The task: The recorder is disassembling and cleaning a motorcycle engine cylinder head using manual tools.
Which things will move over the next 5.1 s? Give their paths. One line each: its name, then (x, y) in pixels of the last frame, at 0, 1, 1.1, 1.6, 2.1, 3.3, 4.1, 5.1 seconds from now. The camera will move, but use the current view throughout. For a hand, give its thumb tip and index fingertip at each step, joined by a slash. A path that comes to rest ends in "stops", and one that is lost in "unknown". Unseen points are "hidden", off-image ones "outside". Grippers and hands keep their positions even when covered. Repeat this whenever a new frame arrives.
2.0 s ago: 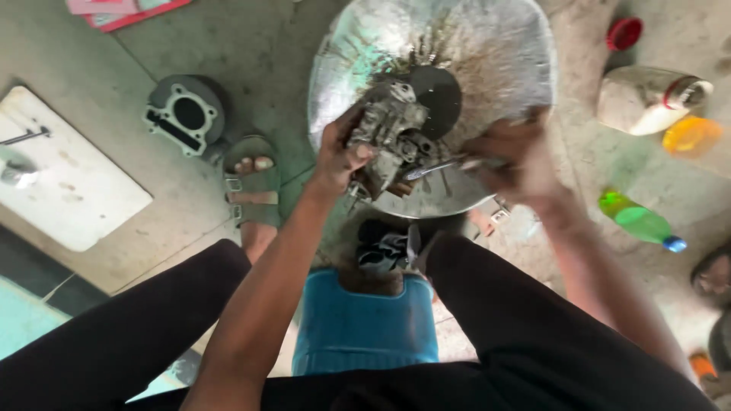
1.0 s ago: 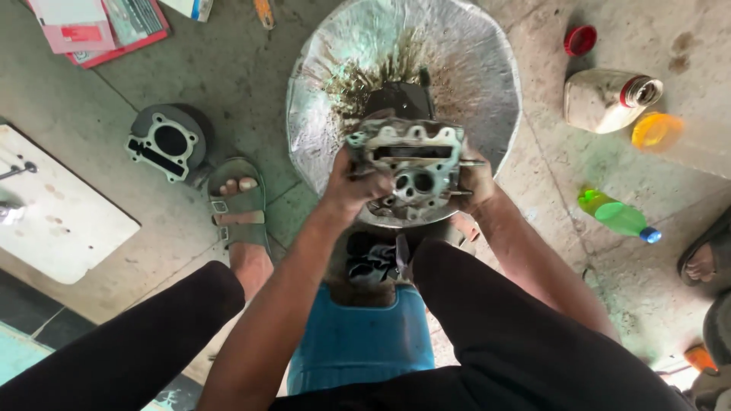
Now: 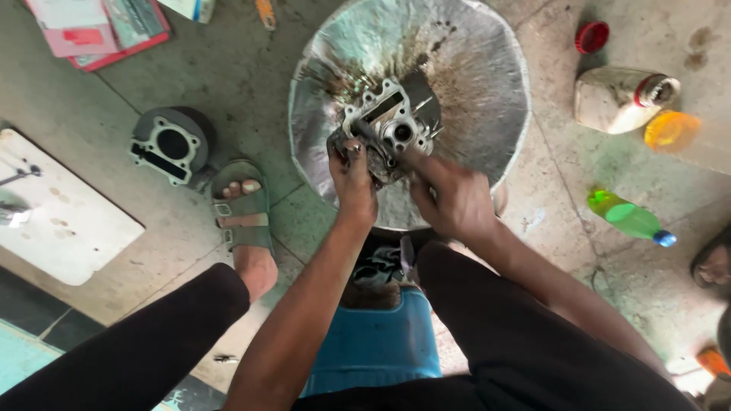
metal engine cylinder head: (383, 129) (299, 224) (310, 227) (391, 139) (406, 124) (378, 144) (414, 137) (395, 141)
blue-handled toothbrush: (394, 162) (330, 342) (352, 360) (419, 238) (456, 170) (383, 231) (385, 235) (395, 249)
left hand: (358, 141)/(354, 136) (234, 262)/(267, 189) (249, 268)/(277, 199) (361, 156)/(358, 146) (374, 148)/(375, 150) (362, 200)/(359, 122) (384, 166)/(364, 104) (390, 162)/(364, 115)
right hand: (416, 184)/(405, 156) (391, 370)/(341, 334) (380, 389)/(349, 347) (487, 117)/(485, 113) (498, 204)/(470, 172) (402, 237)/(372, 213) (405, 243)/(374, 219) (410, 236)/(389, 218)

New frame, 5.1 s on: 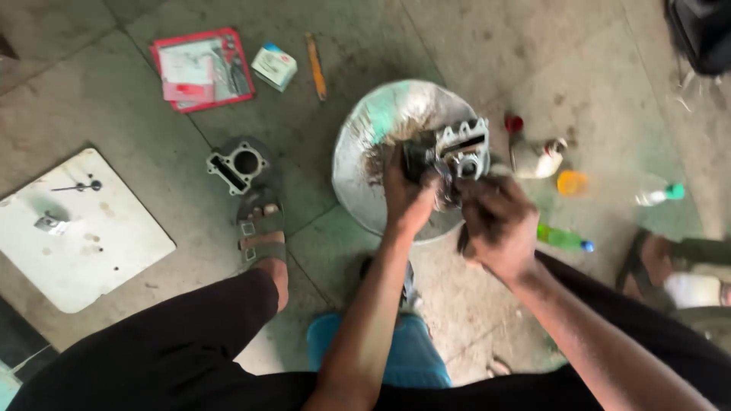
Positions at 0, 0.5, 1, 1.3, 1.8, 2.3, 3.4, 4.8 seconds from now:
metal engine cylinder head: (448, 158) (447, 165) (448, 186) (458, 183) (415, 184) (397, 244) (451, 234) (462, 235)
blue-handled toothbrush: (463, 205) (519, 169) (482, 204) (499, 186) (453, 212) (433, 215) (515, 251) (507, 307)
left hand: (442, 171)/(430, 142) (435, 160)/(432, 154) (441, 154)/(423, 143) (460, 199)/(428, 141) (422, 202)/(392, 169) (395, 250)/(370, 225) (461, 264)/(430, 222) (465, 248)/(434, 203)
right hand: (471, 198)/(464, 180) (492, 183)/(492, 168) (474, 193)/(466, 192) (490, 194)/(471, 190) (467, 169)/(435, 177) (430, 198)/(434, 195) (506, 244)/(510, 238) (493, 263)/(499, 254)

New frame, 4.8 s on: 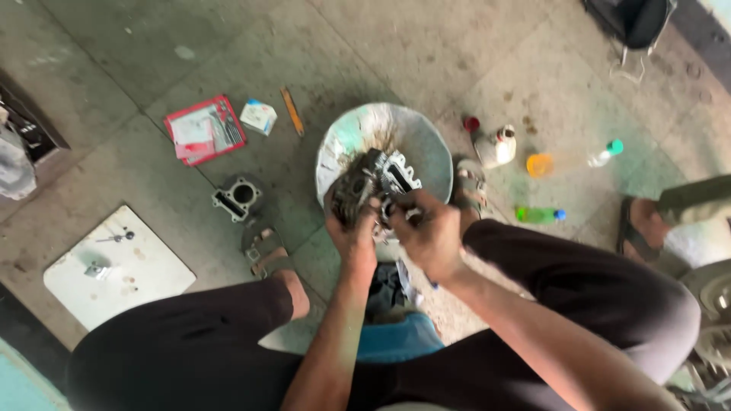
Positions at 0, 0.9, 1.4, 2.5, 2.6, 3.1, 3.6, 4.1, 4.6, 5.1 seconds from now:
metal engine cylinder head: (371, 191) (365, 194) (361, 187) (327, 210) (332, 210) (333, 188) (331, 193) (359, 220) (353, 214) (336, 215)
blue-handled toothbrush: (416, 234) (403, 237) (410, 223) (396, 195) (394, 202) (390, 183) (402, 199) (437, 148) (433, 156) (415, 186)
left hand: (373, 198)/(347, 173) (370, 206)/(343, 182) (371, 201)/(343, 177) (303, 224)/(294, 215) (307, 228)/(294, 215) (310, 203)/(308, 183) (328, 206)/(302, 180) (319, 213)/(324, 206) (317, 211)/(325, 207) (306, 214)/(318, 200)
right hand: (393, 202)/(399, 196) (397, 191)/(402, 187) (405, 180)/(406, 176) (396, 196)/(396, 189) (393, 204)/(393, 197) (394, 189)/(382, 175) (395, 174)/(388, 165) (420, 175)/(396, 183) (411, 183)/(398, 179) (409, 184)/(408, 181)

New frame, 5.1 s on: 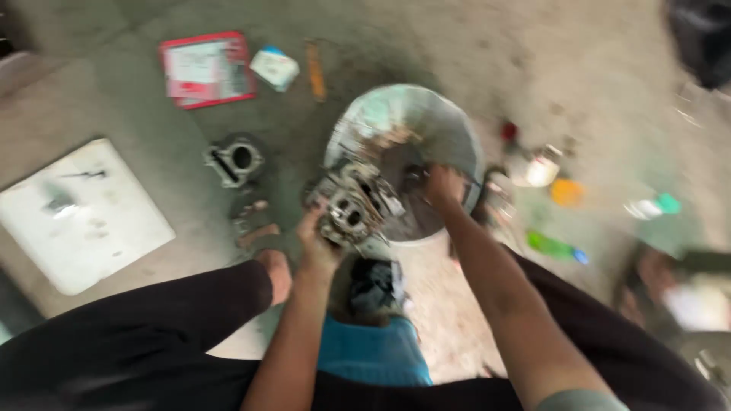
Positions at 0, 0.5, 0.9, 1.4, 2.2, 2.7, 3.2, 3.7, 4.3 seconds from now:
metal engine cylinder head: (353, 204) (364, 190) (378, 185) (357, 179) (358, 169) (361, 164) (361, 176) (377, 165) (389, 173)
blue-handled toothbrush: (440, 177) (455, 171) (500, 168) (469, 161) (431, 170) (481, 152) (463, 164) (445, 187) (432, 180)
left hand: (319, 198)/(335, 182) (326, 178)/(348, 167) (341, 178)/(355, 159) (323, 175)/(336, 155) (310, 159)/(333, 145) (321, 172)/(335, 147) (323, 172)/(342, 158) (350, 161)/(360, 152) (365, 164)/(365, 166)
right hand: (433, 173)/(433, 170) (438, 175)/(449, 171) (421, 202)/(451, 208) (404, 181)/(430, 192) (413, 167)/(438, 175) (425, 162)/(447, 167) (467, 174)/(451, 163) (448, 193)/(443, 186) (434, 178)/(432, 178)

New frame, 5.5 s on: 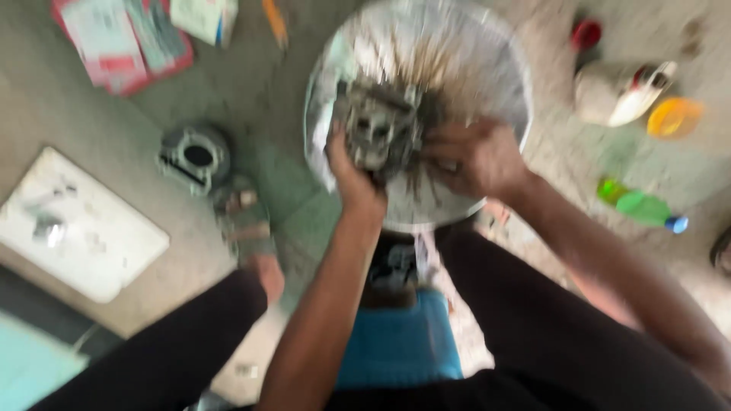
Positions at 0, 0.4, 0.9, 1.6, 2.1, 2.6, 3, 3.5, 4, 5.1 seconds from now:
metal engine cylinder head: (378, 128) (384, 121) (368, 124) (365, 130) (364, 138) (364, 126) (393, 154) (402, 146) (404, 147) (402, 125)
blue-handled toothbrush: hidden hidden hidden (443, 143) (440, 162) (461, 166) (477, 169) (461, 150) (446, 132) (453, 140)
left hand: (340, 119)/(350, 102) (345, 117)/(353, 106) (336, 131)/(345, 116) (312, 133)/(342, 114) (317, 131)/(348, 105) (329, 131)/(361, 113) (344, 142)/(365, 112) (343, 128)/(381, 115) (354, 106)/(368, 108) (400, 154)/(402, 101)
right hand: (433, 139)/(432, 138) (434, 137)/(428, 139) (440, 130)/(442, 124) (455, 150)/(440, 136) (446, 162)/(449, 153) (459, 163)/(470, 163) (476, 150)/(487, 153) (450, 191)/(449, 127) (414, 184)/(437, 124) (463, 158)/(469, 133)

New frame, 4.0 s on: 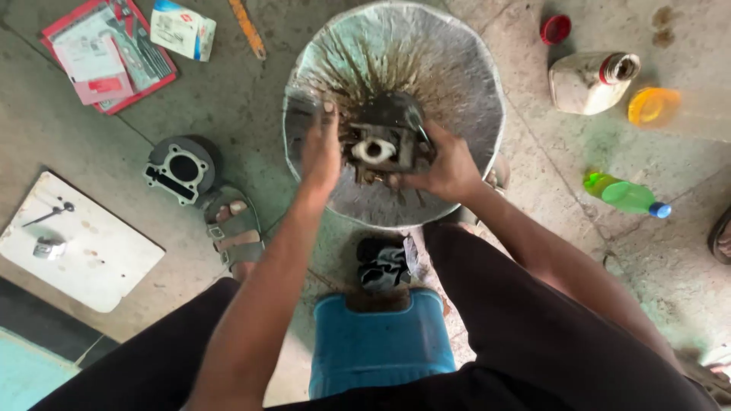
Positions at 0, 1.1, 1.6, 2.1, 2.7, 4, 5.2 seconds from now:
metal engine cylinder head: (383, 148) (380, 127) (379, 138) (378, 133) (378, 124) stops
blue-handled toothbrush: (421, 131) (433, 140) (435, 156) (425, 138) (432, 148) (433, 153) hidden
left hand: (330, 110)/(348, 113) (380, 156)/(377, 104) (374, 163)/(373, 110) (374, 168)/(374, 115) (371, 156)/(370, 96) (380, 152)/(364, 84) (382, 152)/(375, 89)
right hand: (394, 184)/(413, 124) (444, 157)/(449, 133) (449, 170)/(442, 154) (418, 149)/(421, 137) (434, 158)/(429, 150) (425, 158)/(425, 149) (433, 169)/(428, 149)

